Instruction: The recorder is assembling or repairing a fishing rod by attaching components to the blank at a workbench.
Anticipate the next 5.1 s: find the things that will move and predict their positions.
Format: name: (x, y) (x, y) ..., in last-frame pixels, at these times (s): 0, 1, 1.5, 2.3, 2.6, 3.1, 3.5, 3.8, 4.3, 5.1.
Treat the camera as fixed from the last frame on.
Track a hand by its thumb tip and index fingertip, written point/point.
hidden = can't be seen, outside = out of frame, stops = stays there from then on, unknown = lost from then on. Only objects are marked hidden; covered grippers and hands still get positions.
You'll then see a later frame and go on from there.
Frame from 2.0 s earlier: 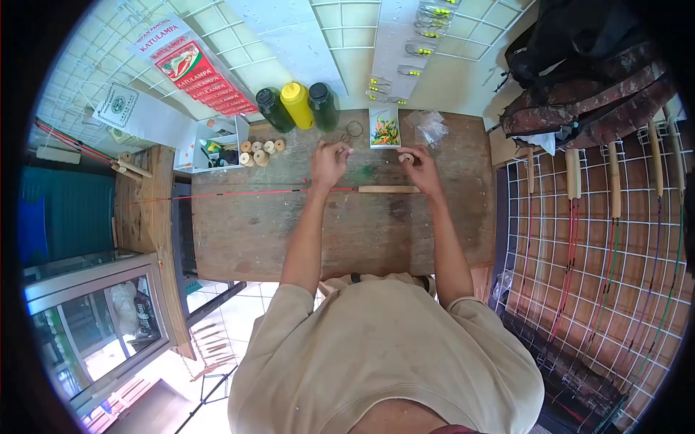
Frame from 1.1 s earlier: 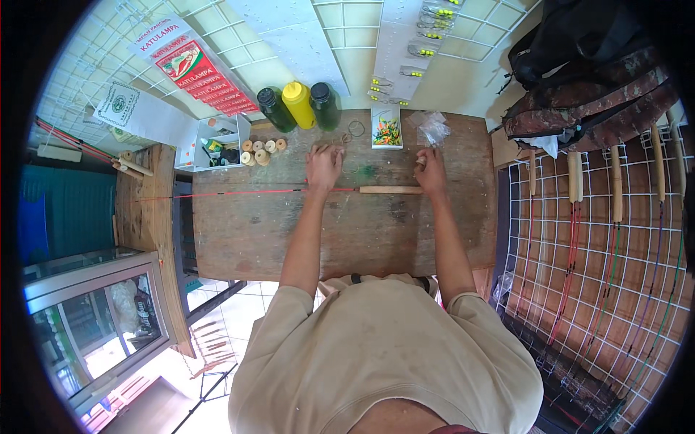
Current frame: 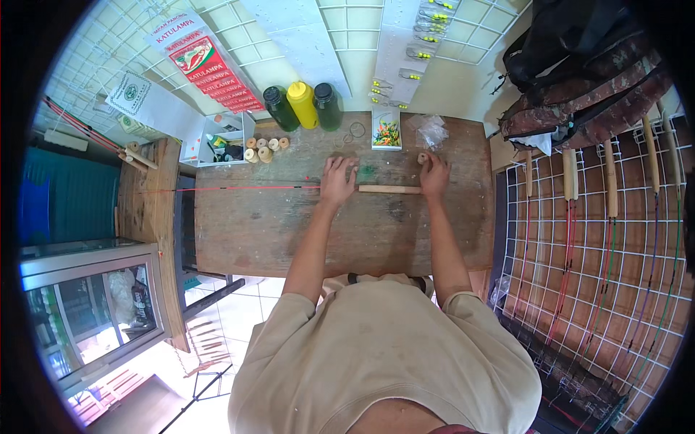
red fishing rod with wooden handle: (287, 188) (287, 188) (287, 188) (287, 188) (287, 188) (287, 188) (287, 188) (287, 188) (275, 172) (259, 124)
thin green fishing line: (368, 170) (341, 173) (329, 174) (355, 167) (328, 155) (360, 170) (361, 170) (364, 170) (367, 169) hidden
left hand: (353, 172)/(355, 161) (303, 176)/(302, 167) (318, 176)/(318, 170) (303, 158)/(303, 154) (317, 159)/(317, 155) (307, 156)/(308, 152) (293, 142)/(294, 139) (309, 173)/(309, 170) (304, 180)/(304, 177) (300, 166)/(299, 159)
right hand: (425, 163)/(426, 155) (359, 176)/(356, 167) (343, 175)/(337, 165) (362, 151)/(363, 139) (334, 163)/(332, 152) (368, 143)/(365, 138) (378, 115)/(375, 110) (357, 171)/(355, 154) (380, 152)/(374, 143) (315, 159)/(316, 151)

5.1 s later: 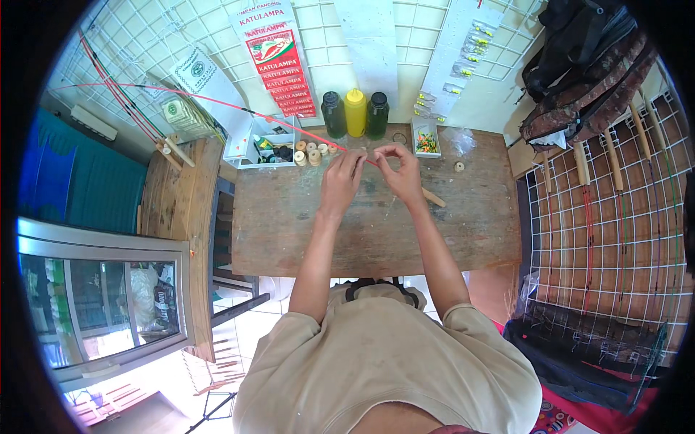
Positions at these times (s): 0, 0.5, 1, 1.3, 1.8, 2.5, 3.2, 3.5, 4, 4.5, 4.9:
red fishing rod with wooden handle: (304, 131) (307, 121) (309, 99) (310, 96) (312, 92) (315, 85) (315, 86) (316, 84) (316, 80) (306, 88) (305, 88)
left hand: (363, 162)/(362, 155) (367, 149)/(328, 130) (360, 135)/(326, 110) (355, 127)/(356, 121) (358, 129)/(359, 122) (365, 130)/(365, 122) (364, 129)/(365, 123) (362, 129)/(363, 122) (366, 129)/(360, 122) (357, 128)/(353, 123) (355, 127)/(352, 121)
right hand: (376, 157)/(376, 150) (380, 150)/(381, 141) (381, 141)/(381, 137) (382, 137)/(383, 129) (385, 138)/(386, 135) (383, 138)/(384, 138) (383, 140)/(384, 139) (377, 140)/(377, 136) (373, 139)/(375, 128) (367, 133)/(370, 126) (371, 130)/(370, 125)

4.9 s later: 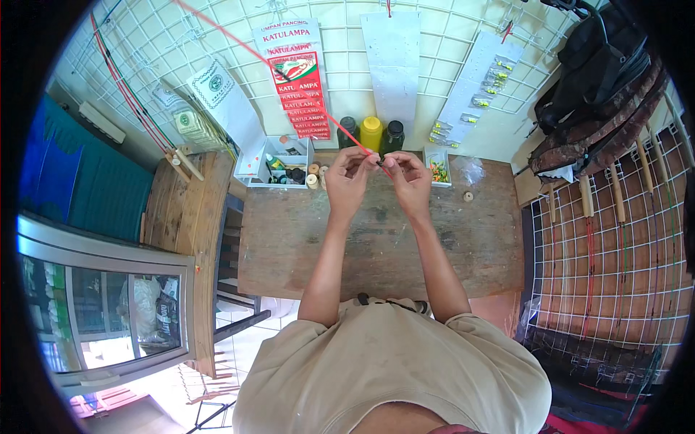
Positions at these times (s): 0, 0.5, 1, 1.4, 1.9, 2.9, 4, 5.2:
red fishing rod with wooden handle: (329, 118) (326, 123) (324, 127) (328, 130) (333, 130) (329, 145) (343, 213) (322, 275)
left hand: (373, 158)/(369, 151) (369, 157)/(364, 152) (369, 158)/(364, 152) (375, 163)/(366, 154) (376, 158)/(370, 143) (367, 165)/(367, 162) (354, 226)/(349, 208) (315, 286)/(309, 265)
right hand: (387, 161)/(386, 156) (384, 166)/(385, 161) (380, 168)/(381, 160) (383, 165)/(384, 156) (403, 145)/(398, 142) (424, 176)/(418, 175) (403, 237)/(401, 227) (329, 286)/(330, 281)

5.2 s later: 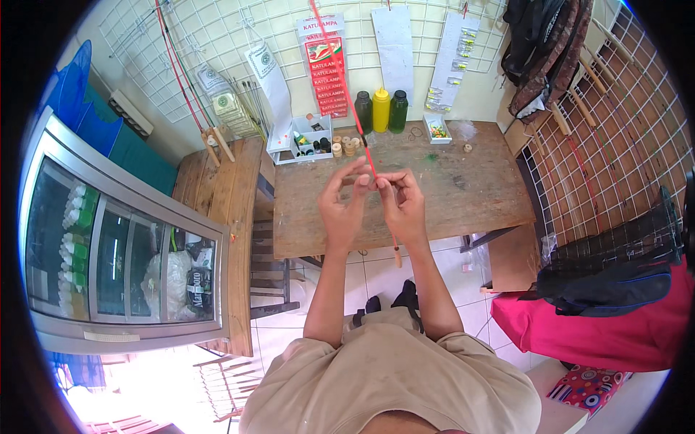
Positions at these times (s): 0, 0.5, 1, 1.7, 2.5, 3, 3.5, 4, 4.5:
red fishing rod with wooden handle: (372, 171) (381, 182) (377, 180) (374, 184) (368, 191) (368, 195) (378, 202) (384, 204) (385, 200)
left hand: (369, 178)/(361, 164) (378, 173)/(374, 161) (380, 174)/(376, 158) (374, 173)/(370, 160) (370, 181)/(368, 170) (372, 183)/(369, 171) (379, 190)/(374, 180) (364, 159)/(363, 147) (378, 156)/(375, 146)
right hand: (379, 182)/(379, 178) (389, 175)/(390, 170) (389, 169)/(388, 159) (380, 165)/(380, 152) (376, 169)/(373, 160) (390, 154)/(387, 148) (388, 150)/(385, 146) (385, 174)/(386, 168) (385, 187)/(386, 181)

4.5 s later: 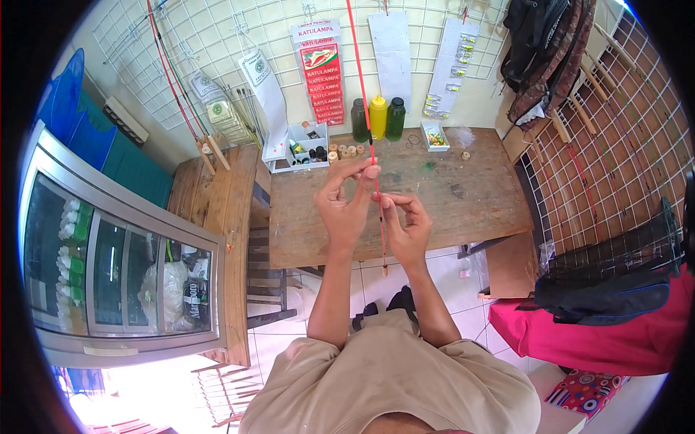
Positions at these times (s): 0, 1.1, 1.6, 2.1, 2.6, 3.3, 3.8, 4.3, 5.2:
red fishing rod with wooden handle: (381, 217) (372, 221) (366, 226) (363, 228) (368, 229) (377, 237) (384, 239) (377, 237) (369, 243)
left hand: (375, 172)/(372, 162) (370, 188)/(364, 176) (365, 195)/(361, 185) (365, 196)/(359, 184) (367, 199)/(362, 188) (378, 206)/(374, 196) (381, 210)/(377, 200) (374, 210)/(371, 199) (371, 211)/(368, 201)
right hand: (382, 203)/(382, 197) (381, 182)/(383, 167) (379, 183)/(380, 170) (379, 181)/(378, 170) (384, 185)/(381, 176) (389, 195)/(393, 179) (389, 200)/(392, 175) (380, 194)/(380, 178) (389, 172)/(385, 165)

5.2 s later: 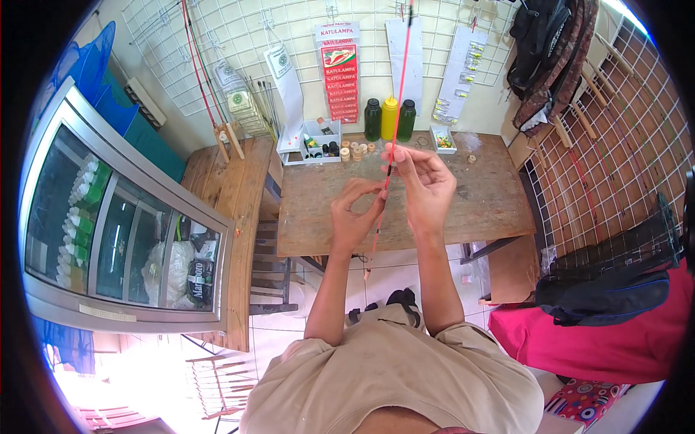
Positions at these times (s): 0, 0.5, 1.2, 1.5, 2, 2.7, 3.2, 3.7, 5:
left hand: (383, 194)/(381, 185) (384, 204)/(383, 194) (374, 166)/(372, 154) (383, 164)/(381, 157) (392, 185)/(390, 176) (392, 148)/(390, 138) (391, 151)/(389, 144) (390, 151)/(389, 143) (390, 160)/(389, 154)
right hand: (402, 153)/(399, 148) (391, 156)/(390, 153) (385, 182)/(384, 177) (389, 181)/(388, 177) (402, 160)/(402, 156) (395, 171)/(395, 164) (397, 166)/(396, 160) (395, 164)/(397, 157) (408, 146)/(408, 142)

